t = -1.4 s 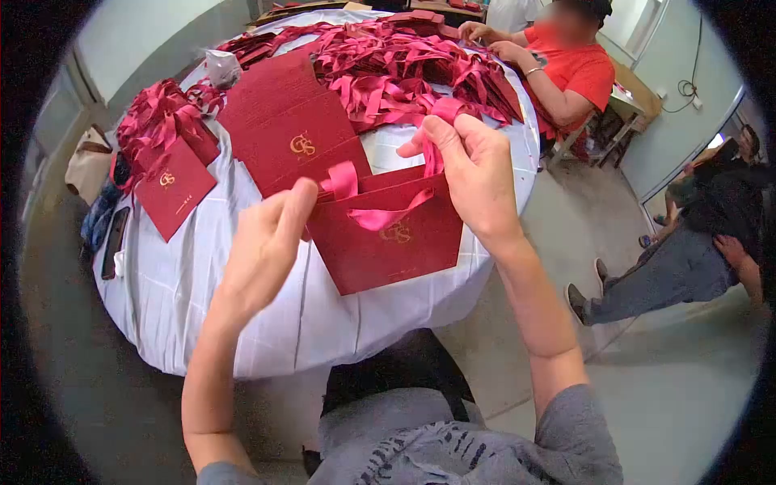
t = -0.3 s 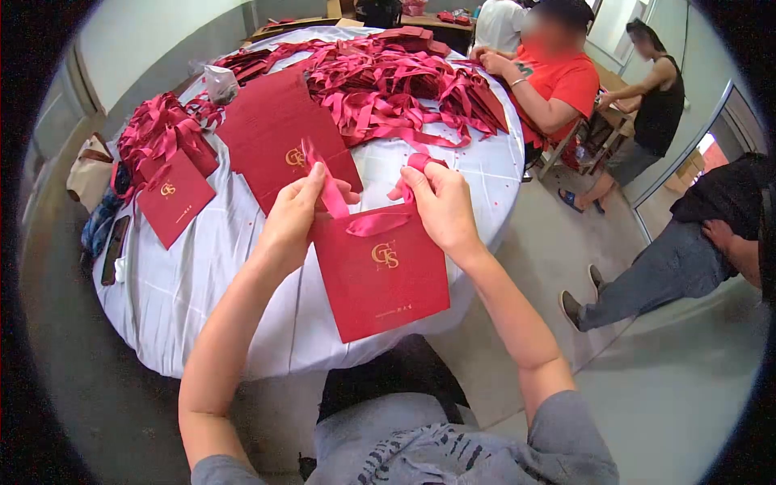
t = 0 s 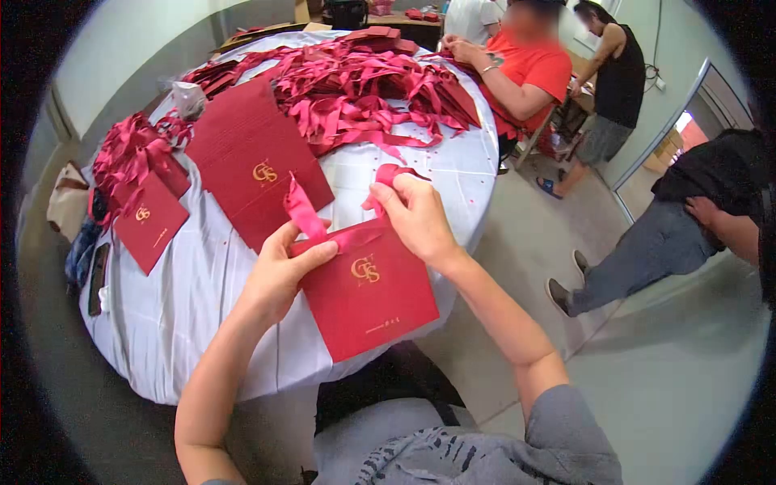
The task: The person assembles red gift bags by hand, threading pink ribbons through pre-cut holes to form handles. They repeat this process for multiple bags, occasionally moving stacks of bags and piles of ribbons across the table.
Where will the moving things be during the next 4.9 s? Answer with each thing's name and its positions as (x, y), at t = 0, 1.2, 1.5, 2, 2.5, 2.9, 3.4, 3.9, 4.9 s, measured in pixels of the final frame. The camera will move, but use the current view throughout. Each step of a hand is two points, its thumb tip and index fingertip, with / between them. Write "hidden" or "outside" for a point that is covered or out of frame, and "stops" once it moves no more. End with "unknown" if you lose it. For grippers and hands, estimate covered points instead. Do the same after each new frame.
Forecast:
red gift bag with ribbon handles: (367, 286) (385, 302) (377, 296) (316, 244) (162, 222) (163, 224) (121, 174) (145, 212) (145, 212)
red paper gift bag: (269, 184) (269, 184) (269, 184) (269, 184) (269, 184) (269, 184) (269, 184) (269, 184) (374, 250)
left hand: (333, 243)/(330, 226) (335, 261)/(337, 259) (332, 256)/(341, 251) (213, 199)/(242, 186) (125, 220)/(112, 232) (152, 234)/(120, 238) (110, 185)/(98, 182) (166, 169)/(153, 149) (330, 261)/(330, 240)
right hand: (381, 183)/(382, 197) (303, 226)/(308, 223) (366, 88)/(390, 45) (402, 176)/(407, 144) (397, 198)/(390, 197) (396, 201)/(391, 200) (395, 199)/(390, 199) (396, 200)/(393, 200) (439, 189)/(437, 157)

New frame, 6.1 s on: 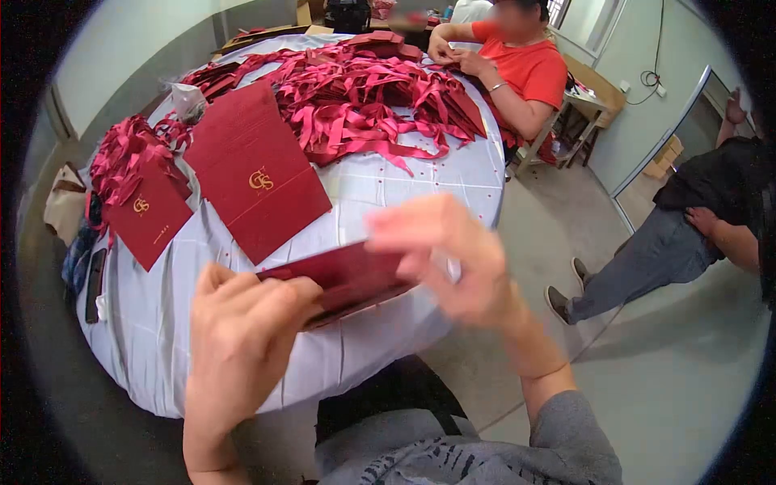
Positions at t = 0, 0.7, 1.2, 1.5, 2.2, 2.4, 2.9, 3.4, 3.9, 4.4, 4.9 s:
red paper gift bag: (339, 283) (293, 232) (331, 246) (340, 267) (349, 273) (349, 277) (358, 215) (347, 225) (359, 214) (363, 203) (360, 276)
pink ribbon: hidden (372, 141) (343, 231) (320, 234) (335, 246) (332, 251) (437, 273) (439, 288) (446, 285) (414, 306) (379, 329)
left hand: (310, 311)/(309, 298) (250, 243)/(240, 207) (256, 240)/(263, 215) (272, 250)/(285, 229) (280, 255)/(293, 233) (287, 258)/(295, 236) (293, 265)/(294, 243) (279, 278)/(284, 248) (276, 276)/(291, 242) (292, 272)/(307, 241) (323, 280)/(298, 250)
right hand: (397, 262)/(385, 240) (376, 139)/(378, 136) (336, 219)/(328, 222) (315, 239)/(313, 227) (317, 246)/(312, 234) (318, 245)/(309, 239) (329, 288)/(327, 269) (309, 297)/(312, 278) (309, 270)/(317, 259) (327, 258)/(324, 235) (331, 245)/(356, 247)

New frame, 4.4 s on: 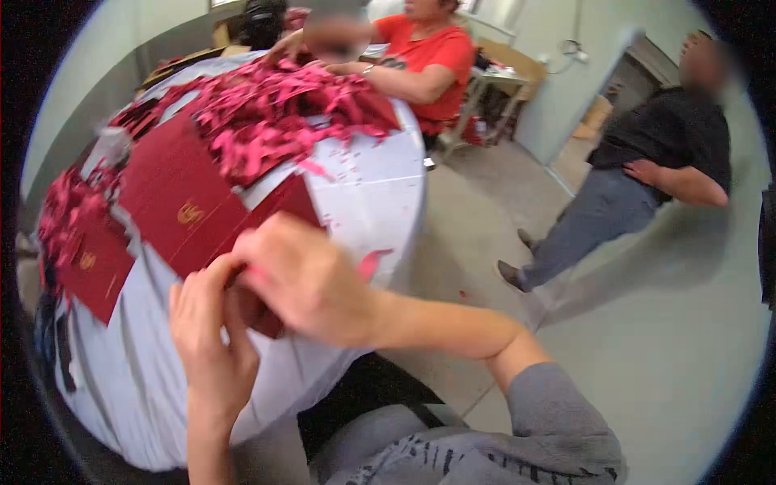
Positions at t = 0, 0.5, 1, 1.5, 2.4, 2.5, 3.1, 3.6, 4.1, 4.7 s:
red paper gift bag: (281, 216) (289, 288) (308, 278) (313, 283) (297, 274) (336, 280) (268, 290) (296, 242) (277, 247) (284, 248)
pink ribbon: (345, 303) (316, 332) (331, 343) (318, 333) (279, 282) (262, 272) (279, 257) (275, 283) (322, 261) (332, 264)
left hand: (227, 293)/(233, 261) (258, 297)/(227, 272) (269, 300)/(263, 282) (265, 300)/(262, 281) (260, 282)/(256, 249) (305, 290)/(290, 264) (212, 263)/(206, 252) (237, 267)/(236, 253) (238, 250)/(251, 217) (262, 224)/(266, 205)
right hand: (255, 274)/(246, 252) (254, 261)/(280, 258) (281, 274)/(280, 265) (252, 252)/(256, 249) (165, 178)/(169, 178) (138, 158)/(137, 155) (247, 182)/(260, 172) (295, 301)/(304, 286) (395, 266)/(391, 257) (456, 233)/(430, 228)

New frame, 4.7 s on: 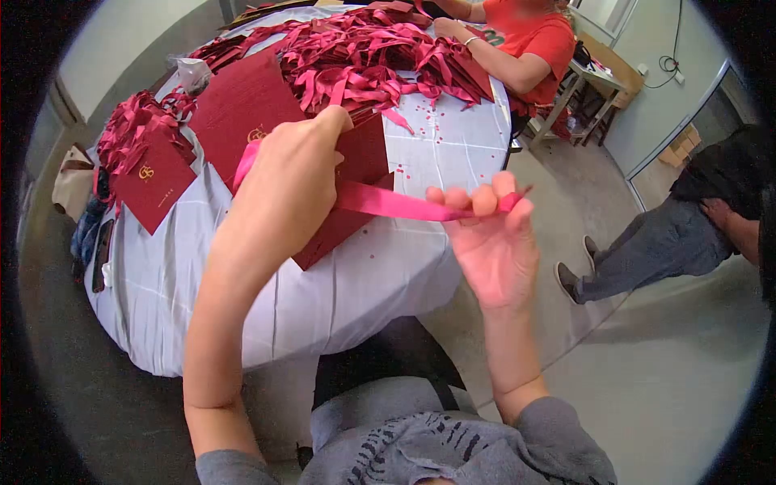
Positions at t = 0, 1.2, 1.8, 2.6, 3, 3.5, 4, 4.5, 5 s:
red paper gift bag: (346, 182) (345, 219) (386, 196) (400, 231) (389, 238) (408, 225) (404, 208) (400, 199) (401, 210)
pink ribbon: (390, 204) (329, 217) (387, 242) (283, 185) (288, 185) (417, 220) (411, 208) (396, 115) (410, 108)
left hand: (327, 153)/(336, 136) (340, 177)/(352, 153) (370, 186)/(380, 164) (383, 190)/(403, 168) (371, 195)/(379, 168) (367, 207)/(374, 172) (381, 197)/(382, 170) (374, 186)/(376, 171) (384, 187)/(379, 172)
right hand: (530, 204)/(503, 190) (374, 195)/(388, 205) (398, 195)/(397, 209) (408, 190)/(416, 170) (412, 186)/(426, 177) (383, 187)/(380, 166) (379, 147)/(376, 151) (414, 38)/(408, 47) (399, 163)/(379, 157)

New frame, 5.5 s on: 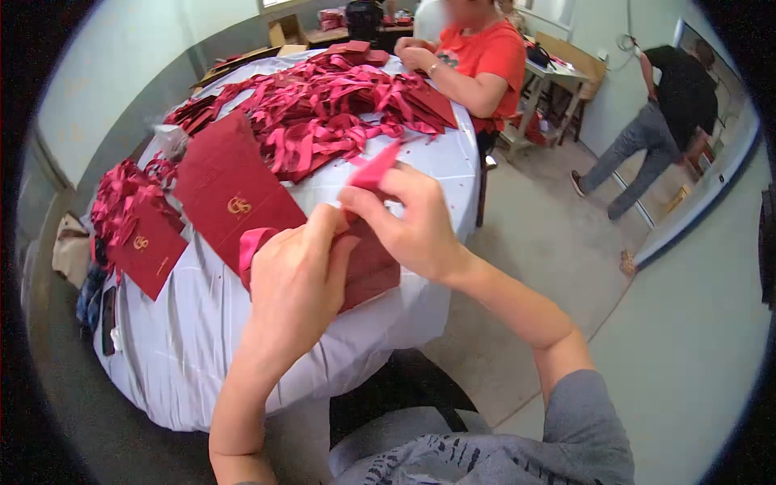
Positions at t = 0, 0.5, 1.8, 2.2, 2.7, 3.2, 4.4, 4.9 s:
red paper gift bag: (361, 267) (327, 275) (339, 297) (387, 235) (385, 330) (301, 292) (312, 265) (309, 268)
pink ribbon: (373, 170) (359, 160) (320, 252) (369, 184) (345, 196) (324, 208) (291, 221) (240, 241)
left hand: (347, 241)/(338, 229) (225, 217)/(230, 205) (278, 237)/(274, 246) (256, 231)/(280, 245) (346, 317)/(283, 240) (251, 264)/(250, 235) (252, 253)/(257, 233) (261, 264)/(269, 245)
right hand: (348, 197)/(349, 193) (340, 174)/(342, 168) (330, 210)/(347, 213) (399, 134)/(408, 149) (260, 218)/(278, 227) (310, 227)/(299, 208) (319, 247)/(320, 229) (316, 253)/(321, 231)

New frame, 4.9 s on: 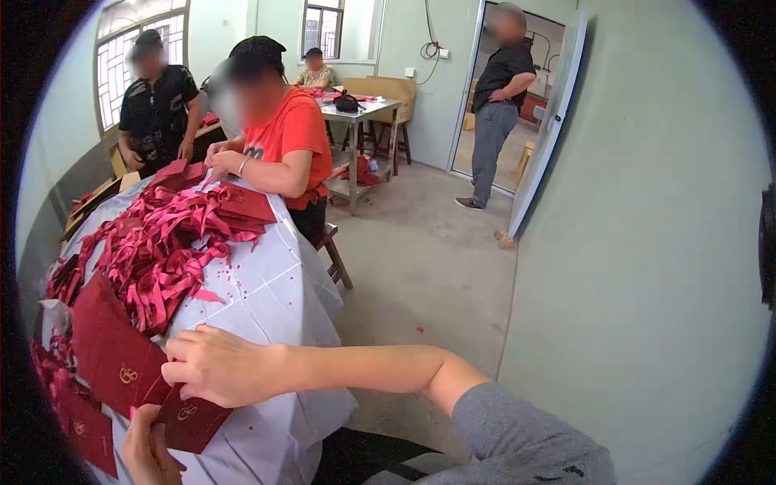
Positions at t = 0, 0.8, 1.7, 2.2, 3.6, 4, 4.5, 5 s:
red paper gift bag: (192, 415) (177, 422) (155, 418) (160, 418) (160, 419) (164, 415) (168, 413) (168, 410)
pink ribbon: (136, 412) (175, 367) (128, 356) (129, 354) (131, 353) (140, 348) (145, 346) (148, 345)
pink ribbon: hidden hidden (179, 292) (211, 332) (218, 314) (226, 321) (230, 307) (221, 318)
left hand: (158, 425)/(156, 408) (137, 436)/(133, 437) (121, 424)/(122, 427) (123, 421)/(124, 425) (125, 422)/(123, 422) (127, 424)/(122, 415) (130, 424)/(121, 411) (126, 424)/(119, 407)
right hand: (191, 400)/(184, 382) (160, 312)/(143, 298) (186, 293)/(188, 283) (239, 340)/(239, 329) (238, 332)/(240, 329) (235, 293)/(238, 299) (243, 348)/(243, 336) (230, 312)/(223, 313)

